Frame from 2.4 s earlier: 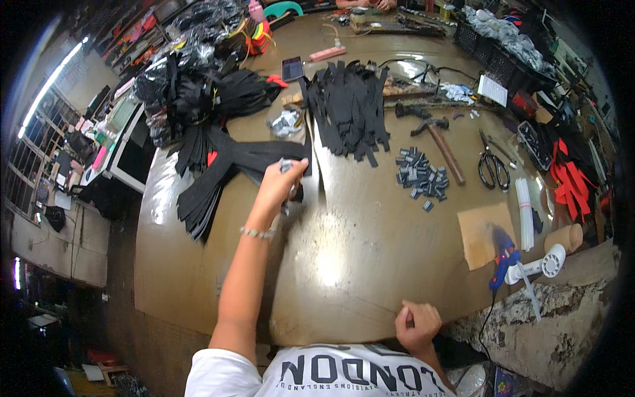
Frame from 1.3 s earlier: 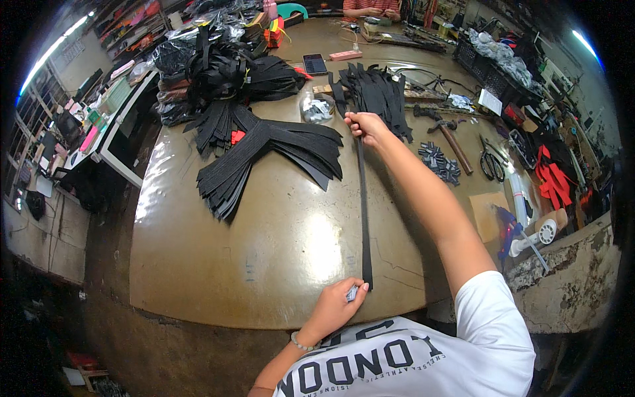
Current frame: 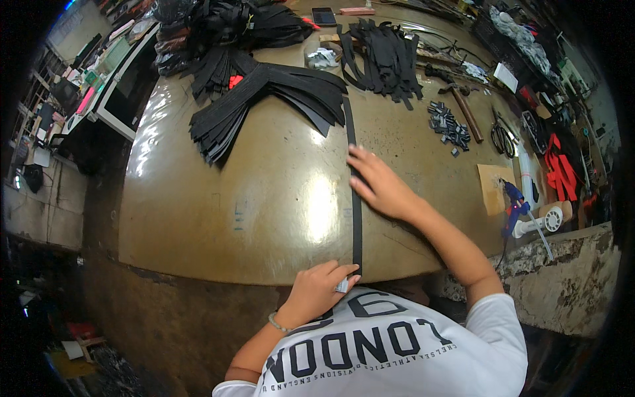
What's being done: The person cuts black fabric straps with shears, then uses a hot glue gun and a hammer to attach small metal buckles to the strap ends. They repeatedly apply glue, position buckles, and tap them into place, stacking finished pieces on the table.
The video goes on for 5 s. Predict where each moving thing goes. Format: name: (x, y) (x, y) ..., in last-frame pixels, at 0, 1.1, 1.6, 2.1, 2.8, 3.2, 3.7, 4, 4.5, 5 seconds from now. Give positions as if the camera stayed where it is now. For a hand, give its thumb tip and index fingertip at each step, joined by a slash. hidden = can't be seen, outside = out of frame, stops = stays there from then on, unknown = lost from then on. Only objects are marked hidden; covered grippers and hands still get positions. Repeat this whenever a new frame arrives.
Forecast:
blue hot glue gun: (516, 202) (516, 202) (516, 202) (516, 202) (518, 198) (432, 209) (399, 202) (399, 195) (459, 164) (517, 192)
handful of small white labels: (342, 285) (339, 291) (341, 292) (336, 292) (335, 294) (340, 297) (344, 296) (343, 295) (343, 293) (249, 82)
left hand: (356, 281)/(354, 267) (359, 288)/(355, 279) (360, 285)/(356, 276) (353, 284)/(351, 276) (353, 287)/(350, 278) (357, 286)/(354, 278) (359, 286)/(355, 278) (358, 286)/(355, 278) (359, 288)/(360, 269) (261, 83)/(248, 75)
right hand: (352, 174)/(348, 147) (313, 132)/(303, 108) (340, 155)/(340, 132) (345, 143)/(344, 123) (510, 202)/(516, 204) (434, 222)/(445, 193) (396, 217)/(404, 191) (395, 209)/(402, 185) (457, 187)/(463, 171) (498, 226)/(497, 241)

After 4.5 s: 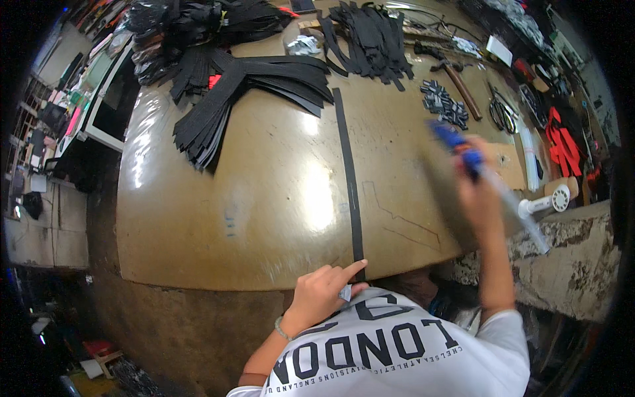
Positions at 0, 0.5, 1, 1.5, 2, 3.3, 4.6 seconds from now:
V-shaped black strap: hidden (217, 72) (267, 25) (353, 181) (354, 198) stops
blue hot glue gun: (459, 147) (525, 174) (525, 174) (525, 174) (525, 174) (415, 169) (516, 163)
handful of small white labels: (346, 292) (229, 81) (233, 43) (318, 189) (328, 204) (334, 209) (305, 195)
left hand: (362, 284)/(362, 265) (241, 80)/(227, 73) (269, 49)/(249, 24) (344, 188)/(326, 186) (346, 202)/(332, 200) (342, 206)/(339, 197) (320, 184)/(318, 176)
right hand: (459, 171)/(464, 153) (504, 208)/(503, 223) (472, 104)/(483, 69) (365, 186)/(368, 178) (366, 203)/(367, 193) (421, 172)/(431, 146) (517, 163)/(520, 171)

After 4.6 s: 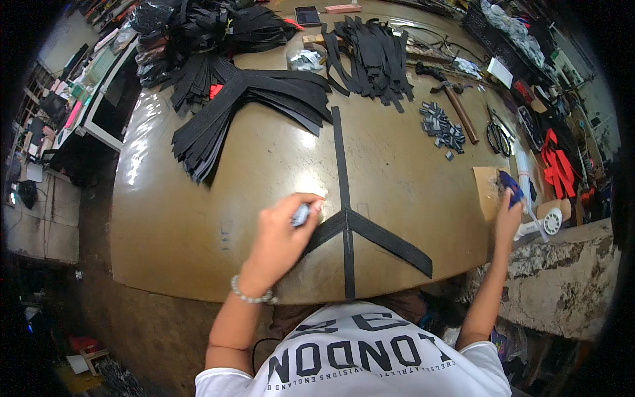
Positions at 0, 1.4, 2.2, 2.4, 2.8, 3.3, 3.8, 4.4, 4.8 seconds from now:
stack of V-shaped black straps: (244, 85) (235, 103) (240, 102) (240, 100) (238, 105) (235, 112) (241, 23) (488, 101) (485, 99)
handful of small white labels: (301, 214) hidden (225, 103) (227, 109) (218, 118) (213, 129) (246, 176) (305, 252) (306, 254)
left hand: (316, 205)/(314, 197) (232, 130)/(210, 129) (239, 109)/(225, 99) (240, 116)/(225, 101) (240, 137)/(212, 128) (235, 137)/(212, 131) (194, 133)/(146, 111) (316, 244)/(313, 234) (317, 243)/(314, 235)
right hand: (511, 186)/(514, 194) (457, 218)/(458, 220) (474, 191)/(472, 189) (447, 187)/(446, 183) (385, 188)/(394, 159) (265, 135)/(267, 110) (281, 40)/(286, 19) (485, 116)/(494, 104) (483, 105)/(498, 92)

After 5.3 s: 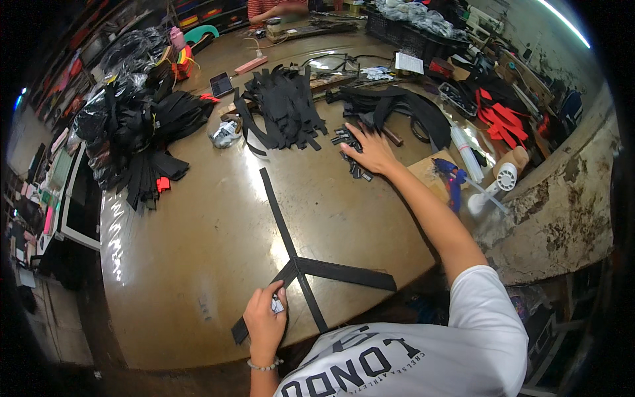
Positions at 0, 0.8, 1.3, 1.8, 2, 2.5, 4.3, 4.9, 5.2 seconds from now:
handful of small white labels: (277, 304) (279, 301) (283, 299) (280, 298) (281, 300) (287, 303) (296, 311) (315, 346) (305, 313)
single small black-and-grey tag: hidden hidden hidden hidden hidden (357, 177) (317, 277) (312, 271) (311, 270)
left hand: (282, 291)/(280, 286) (284, 291)/(281, 285) (286, 291)/(283, 283) (285, 288)/(280, 279) (288, 289)/(282, 280) (291, 290)/(286, 282) (299, 299)/(292, 287) (324, 338)/(321, 319) (317, 312)/(311, 296)
right hand: (344, 146)/(351, 126) (338, 180)/(342, 147) (459, 200)/(464, 202) (407, 215)/(409, 214) (391, 205)/(390, 201) (355, 180)/(360, 175) (324, 280)/(321, 274) (314, 273)/(314, 268) (313, 272)/(313, 267)

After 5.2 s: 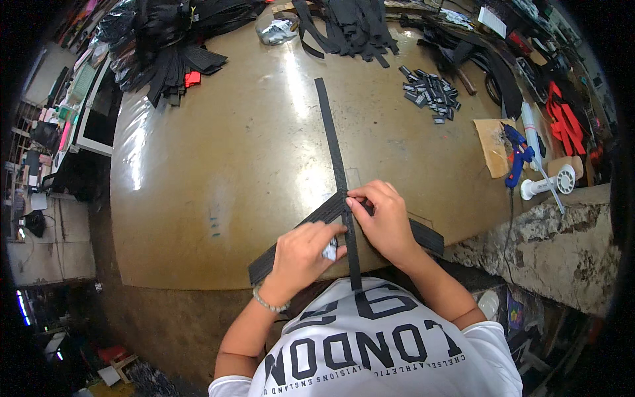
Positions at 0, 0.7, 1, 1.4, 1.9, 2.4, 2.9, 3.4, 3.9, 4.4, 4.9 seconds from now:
long narrow black strap: (340, 181) (339, 178) (339, 180) (336, 164) (340, 176) (339, 177) (339, 177) (339, 177) (339, 177) (344, 186) (341, 149)
V-shaped black strap: (343, 200) (343, 200) (343, 200) (343, 200) (346, 198) (344, 201) (344, 201) (344, 201) (344, 201) (345, 209) (338, 173)
wooden-handled claw hammer: (466, 83) (466, 83) (466, 83) (466, 83) (466, 83) (466, 83) (459, 44) (406, 184) (405, 216) (474, 165) (477, 176)
handful of small white labels: (330, 249) (325, 216) (322, 208) (327, 215) (330, 220) (325, 222) (325, 231) (316, 230) (318, 232) (334, 235) (337, 236)
left hand: (344, 250)/(343, 231) (343, 213)/(334, 206) (345, 209)/(331, 198) (347, 211)/(337, 193) (344, 211)/(341, 190) (340, 211)/(337, 191) (337, 215)/(334, 197) (322, 221)/(318, 208) (320, 228)/(320, 209) (321, 229)/(319, 219) (348, 221)/(344, 227)
right hand: (352, 202)/(353, 196) (354, 203)/(354, 195) (350, 195)/(348, 178) (347, 175)/(353, 170) (375, 229)/(359, 206) (392, 186)/(383, 166) (462, 41)/(462, 52) (399, 203)/(400, 180) (382, 229)/(385, 208) (472, 176)/(481, 155) (331, 184)/(346, 197)

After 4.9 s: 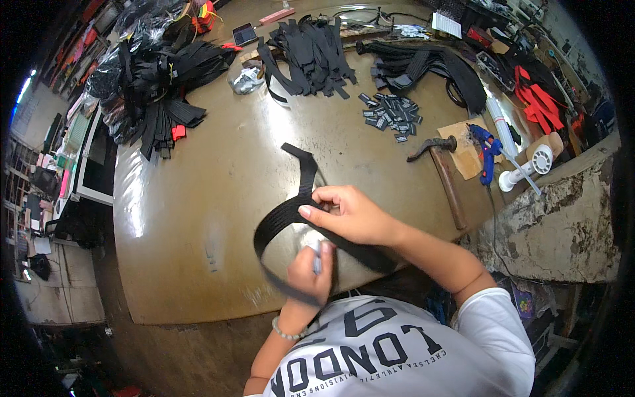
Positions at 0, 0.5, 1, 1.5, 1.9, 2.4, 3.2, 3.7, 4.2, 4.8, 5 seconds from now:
long narrow black strap: (307, 184) (317, 196) (314, 211) (323, 233) (328, 240) stops
V-shaped black strap: (307, 205) (328, 232) (315, 214) (319, 215) stops
blue hot glue gun: (487, 147) (487, 147) (487, 147) (487, 147) (488, 146) (359, 182) (355, 212) (492, 150) (487, 161) stops
handful of small white labels: (317, 260) (298, 239) (299, 227) (309, 230) (310, 234) (307, 241) (308, 243) (264, 247) (305, 246) (308, 236) (312, 234)
left hand: (325, 246)/(323, 251) (319, 232)/(311, 234) (307, 219)/(299, 218) (304, 233)/(312, 211) (309, 230)/(313, 214) (312, 233)/(308, 222) (311, 232)/(308, 223) (245, 219)/(254, 205) (275, 215)/(301, 196) (283, 209)/(301, 193) (279, 211)/(298, 192)
right hand: (303, 215)/(320, 225) (317, 216)/(312, 212) (323, 214)/(306, 195) (340, 271)/(328, 256) (487, 157)/(498, 159) (372, 186)/(380, 160) (360, 228)/(369, 199) (491, 155)/(497, 170) (305, 243)/(307, 218) (326, 249)/(323, 235) (318, 249)/(318, 231)

